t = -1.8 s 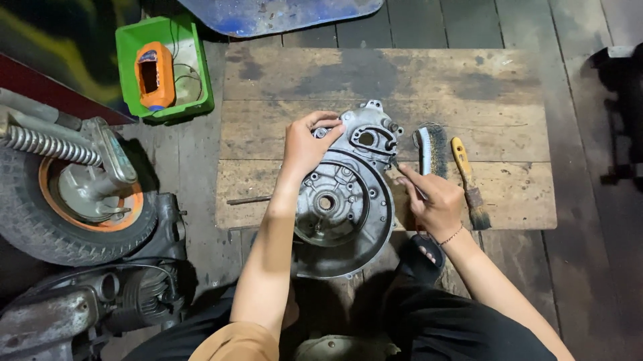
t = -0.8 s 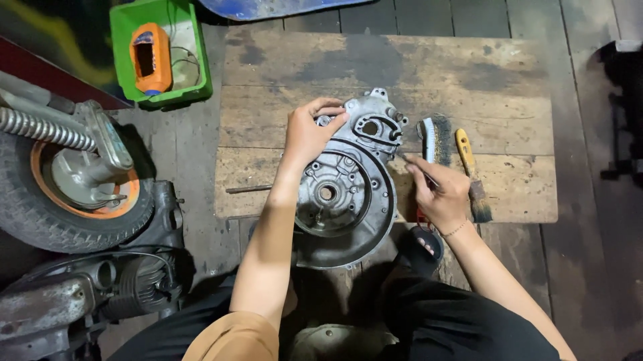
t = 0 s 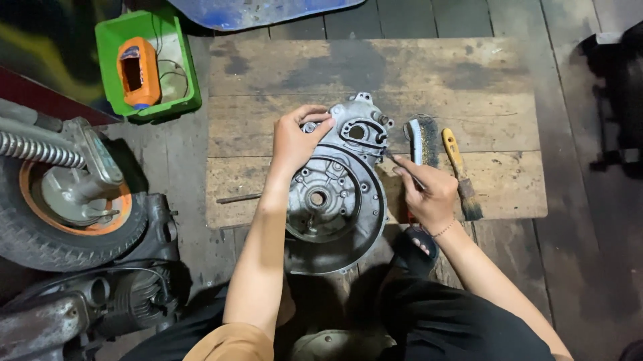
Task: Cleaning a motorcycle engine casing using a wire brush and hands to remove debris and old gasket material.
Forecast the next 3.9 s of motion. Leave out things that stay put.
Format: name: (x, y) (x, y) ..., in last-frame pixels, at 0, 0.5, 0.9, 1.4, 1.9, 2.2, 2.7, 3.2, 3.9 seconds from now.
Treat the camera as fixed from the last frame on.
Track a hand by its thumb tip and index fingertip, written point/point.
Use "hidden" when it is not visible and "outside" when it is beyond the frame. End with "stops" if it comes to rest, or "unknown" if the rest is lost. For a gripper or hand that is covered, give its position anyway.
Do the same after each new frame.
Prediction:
thin metal scraper blade: (406, 172) (410, 180) (383, 202) (374, 214) (377, 196) (381, 201) (389, 198) (387, 209) (380, 202)
right hand: (398, 168)/(396, 163) (394, 175)/(394, 173) (374, 198)/(372, 193) (366, 209)/(367, 203) (369, 192)/(369, 188) (377, 202)/(375, 193) (377, 197)/(376, 195) (376, 209)/(374, 205) (382, 200)/(373, 193)

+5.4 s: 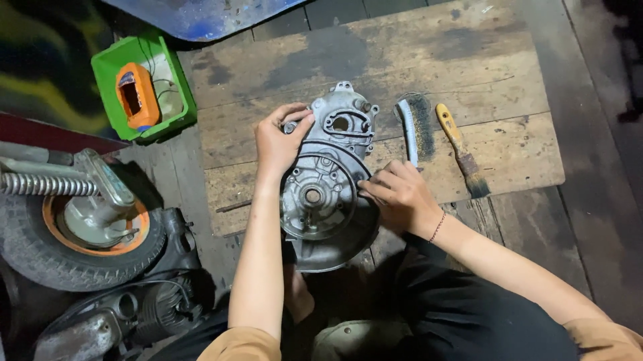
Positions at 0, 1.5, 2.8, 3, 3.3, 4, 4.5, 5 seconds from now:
right hand: (364, 189)/(365, 188) (365, 191)/(365, 191) (370, 199)/(363, 196) (374, 200)/(367, 198) (376, 196)/(367, 197) (371, 202)/(366, 203) (371, 204)/(368, 202) (377, 202)/(371, 200)

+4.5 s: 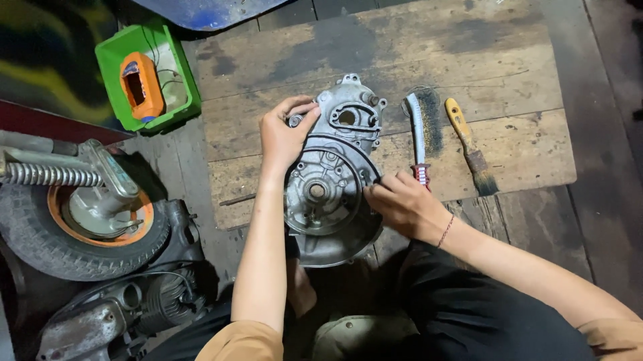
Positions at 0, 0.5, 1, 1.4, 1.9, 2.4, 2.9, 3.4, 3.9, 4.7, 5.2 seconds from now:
thin metal scraper blade: (372, 194) (373, 196) (373, 195) (376, 200) (384, 195) (385, 199) (379, 201) (382, 197) stops
left hand: (320, 111)/(313, 97) (320, 111)/(313, 97) (319, 111)/(312, 97) (319, 112)/(313, 97) (319, 113)/(312, 98) (340, 145)/(312, 121) (368, 205)/(334, 182) (347, 192)/(337, 182) (343, 186)/(340, 183) (265, 180)/(241, 174) (280, 175)/(265, 171)
right hand: (376, 200)/(372, 198) (382, 198)/(375, 196) (383, 197)/(373, 196) (388, 195)/(370, 199) (377, 196)/(371, 191) (377, 196)/(371, 192) (375, 201)/(371, 195) (373, 196)/(371, 193) (374, 188)/(369, 184) (373, 193)/(371, 189) (372, 194)/(371, 189)

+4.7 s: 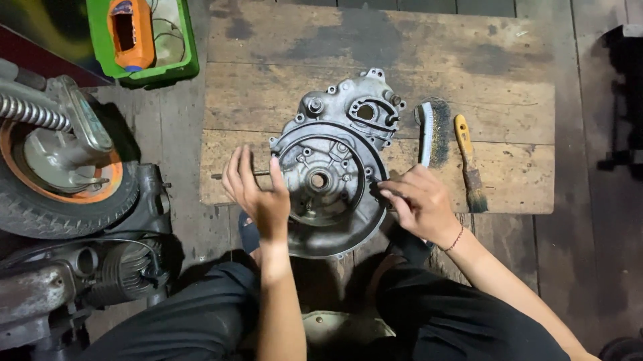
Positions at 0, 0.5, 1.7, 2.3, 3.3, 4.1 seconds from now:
thin metal scraper blade: (394, 194) (389, 192) (391, 184) (388, 178) (381, 185) (379, 168)
left hand: (273, 158)/(249, 148) (286, 157)/(271, 150) (370, 175)/(363, 162) (396, 179)/(398, 168) (379, 176)/(381, 178) (368, 162)/(373, 163)
right hand: (384, 191)/(381, 188) (381, 192)/(380, 188) (380, 182)/(376, 179) (379, 185)/(376, 175) (380, 203)/(384, 172) (384, 206)/(387, 174)

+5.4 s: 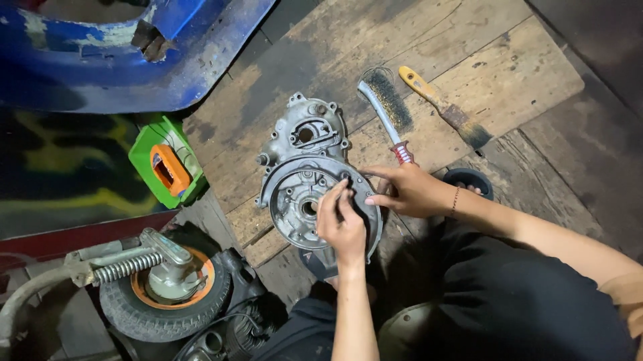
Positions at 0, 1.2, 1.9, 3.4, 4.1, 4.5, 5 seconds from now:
thin metal scraper blade: (345, 186) (331, 174) (343, 171) (305, 171) (348, 173) (356, 183) (361, 174)
left hand: (343, 188)/(346, 187) (325, 176)/(329, 178) (342, 175)/(348, 177) (310, 170)/(304, 175) (341, 200)/(323, 168) (330, 242)/(311, 200) (327, 238)/(310, 200)
right hand: (371, 202)/(361, 174) (370, 202)/(360, 174) (370, 199)/(360, 172) (371, 200)/(359, 174) (342, 182)/(352, 180) (355, 188)/(350, 189) (352, 176)/(346, 179)

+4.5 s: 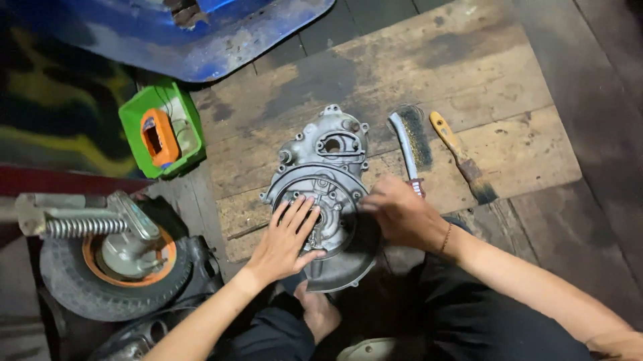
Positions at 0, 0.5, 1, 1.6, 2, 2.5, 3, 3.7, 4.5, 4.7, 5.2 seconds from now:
right hand: (367, 208)/(361, 208) (370, 196)/(362, 197) (363, 200)/(362, 197) (367, 196)/(366, 195) (365, 196)/(363, 196) (362, 206)/(357, 202) (366, 206)/(362, 204) (366, 202)/(359, 199) (362, 211)/(358, 206) (359, 212)/(355, 207) (365, 209)/(361, 204)

